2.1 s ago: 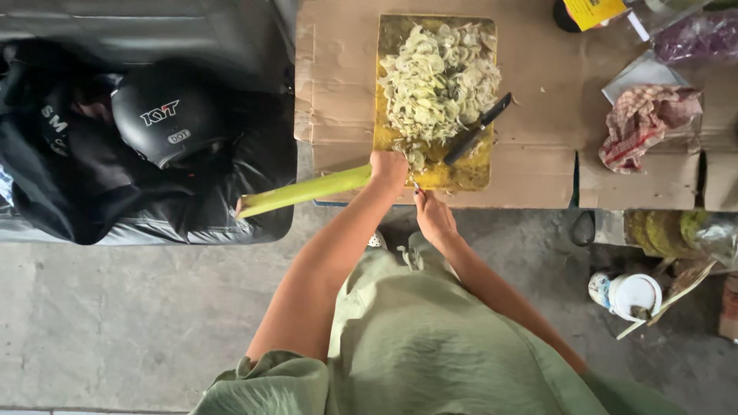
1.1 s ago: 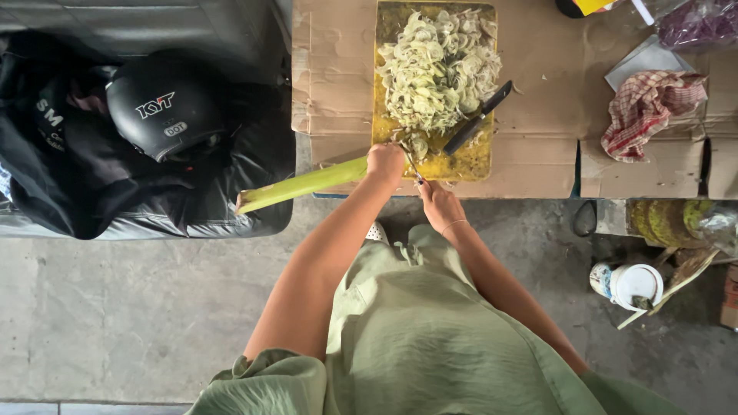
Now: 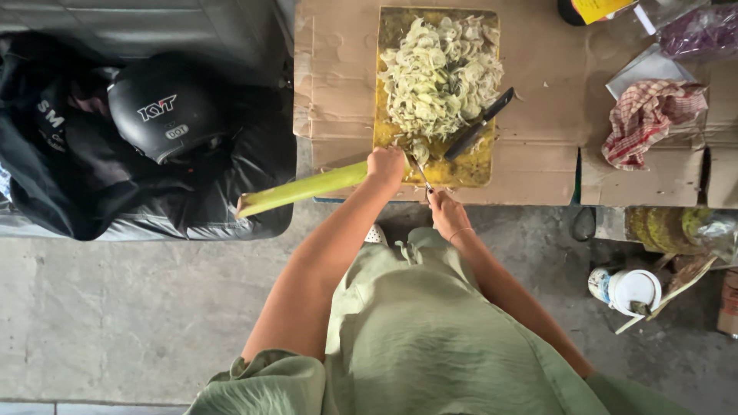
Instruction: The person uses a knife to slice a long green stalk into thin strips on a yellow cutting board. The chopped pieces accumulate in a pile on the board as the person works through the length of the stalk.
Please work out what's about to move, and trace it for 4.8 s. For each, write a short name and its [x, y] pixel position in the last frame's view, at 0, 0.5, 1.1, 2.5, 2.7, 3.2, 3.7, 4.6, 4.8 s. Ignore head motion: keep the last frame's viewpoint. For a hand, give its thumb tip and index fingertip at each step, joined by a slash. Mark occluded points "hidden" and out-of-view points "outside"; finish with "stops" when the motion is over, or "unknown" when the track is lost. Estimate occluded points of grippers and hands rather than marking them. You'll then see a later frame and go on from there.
small slicing knife: [426, 182] [418, 180] [415, 177] [415, 175] [412, 169] [427, 180] [419, 179] [419, 182] [414, 176]
right hand: [430, 195]/[431, 200] [425, 189]/[427, 195] [419, 183]/[423, 189] [421, 183]/[425, 187] [417, 174]/[422, 184] [432, 190]/[435, 197] [425, 186]/[428, 196] [425, 191]/[429, 196] [419, 184]/[423, 188]

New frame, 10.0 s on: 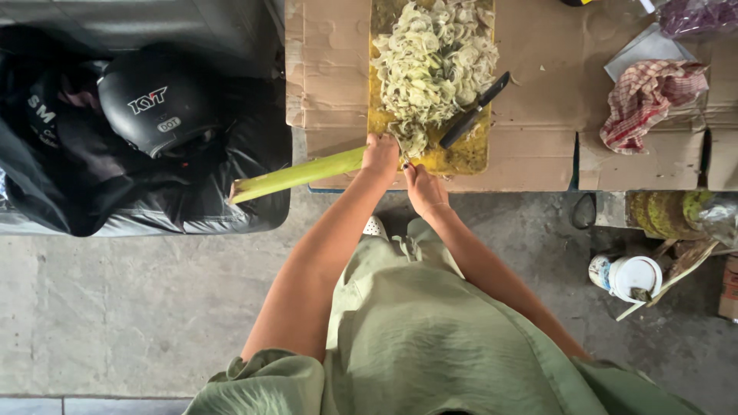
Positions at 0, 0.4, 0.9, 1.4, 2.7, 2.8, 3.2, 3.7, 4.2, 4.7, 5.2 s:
small slicing knife: [406, 163] [406, 163] [417, 173] [414, 168] [403, 157] [406, 156] [409, 166] [402, 157] [414, 168] [425, 177] [428, 167]
right hand: [409, 166]/[413, 174] [409, 166]/[414, 175] [424, 182]/[427, 191] [418, 173]/[421, 181] [408, 160]/[414, 170] [410, 158]/[416, 169] [415, 175]/[416, 183] [406, 161]/[413, 171] [417, 174]/[423, 178] [435, 195]/[432, 193] [433, 182]/[433, 179]

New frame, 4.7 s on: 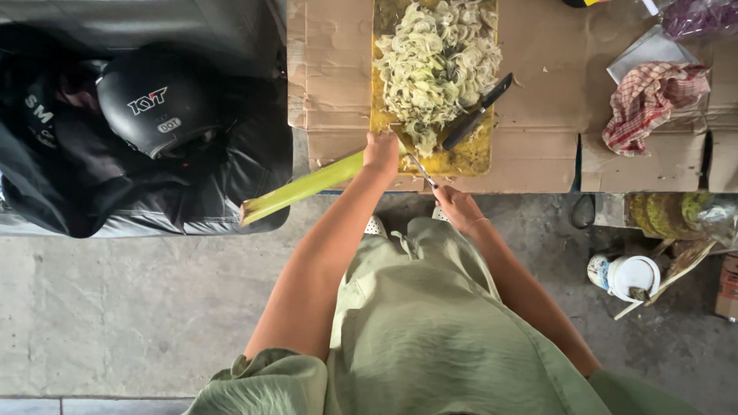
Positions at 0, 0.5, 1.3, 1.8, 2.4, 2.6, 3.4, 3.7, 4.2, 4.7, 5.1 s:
small slicing knife: [429, 180] [432, 170] [411, 167] [410, 166] [409, 164] [410, 166] [413, 168] [406, 158] [408, 157] [420, 169] [414, 168]
left hand: [389, 152]/[390, 143] [389, 151]/[389, 140] [391, 153]/[390, 141] [390, 150]/[390, 141] [391, 151]/[391, 143] [390, 154]/[390, 140] [390, 152]/[390, 142] [388, 156]/[389, 143] [388, 156]/[389, 143] [392, 155]/[390, 124] [383, 159]/[388, 134]
right hand: [439, 198]/[435, 196] [437, 186]/[437, 182] [416, 173]/[421, 180] [414, 173]/[418, 179] [412, 167]/[416, 175] [413, 171]/[415, 175] [418, 175]/[422, 183] [410, 162]/[415, 171] [412, 163]/[417, 172] [425, 178]/[422, 191] [419, 177]/[420, 188]

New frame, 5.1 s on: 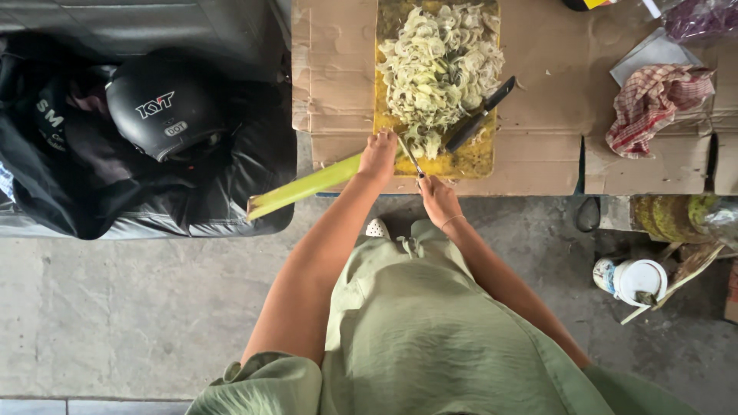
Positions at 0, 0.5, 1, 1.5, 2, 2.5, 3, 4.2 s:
right hand: [422, 178]/[423, 189] [422, 181]/[423, 184] [415, 174]/[420, 180] [427, 184]/[428, 187] [420, 176]/[424, 184] [412, 163]/[419, 173] stops

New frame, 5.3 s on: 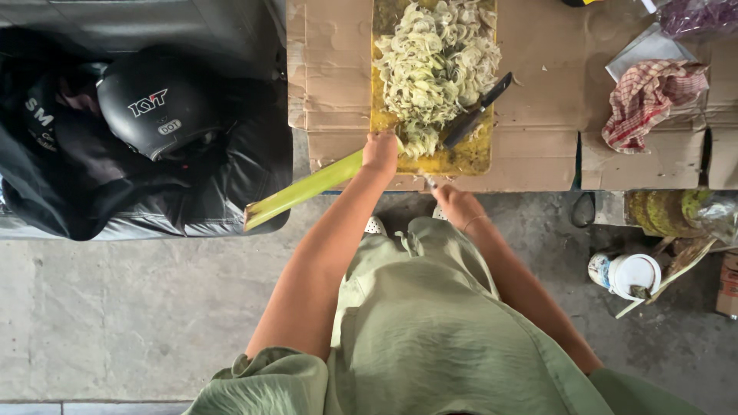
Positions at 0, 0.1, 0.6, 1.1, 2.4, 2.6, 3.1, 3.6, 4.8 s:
small slicing knife: [430, 182] [440, 168] [439, 148] [416, 165] [403, 151] [409, 165] [418, 167] [410, 169] [416, 169]
right hand: [436, 193]/[441, 196] [447, 185]/[444, 181] [442, 159]/[445, 164] [420, 182]/[422, 181] [404, 155]/[411, 163] [414, 174]/[420, 181] [423, 174]/[422, 183] [414, 175]/[417, 181] [421, 179]/[422, 181]

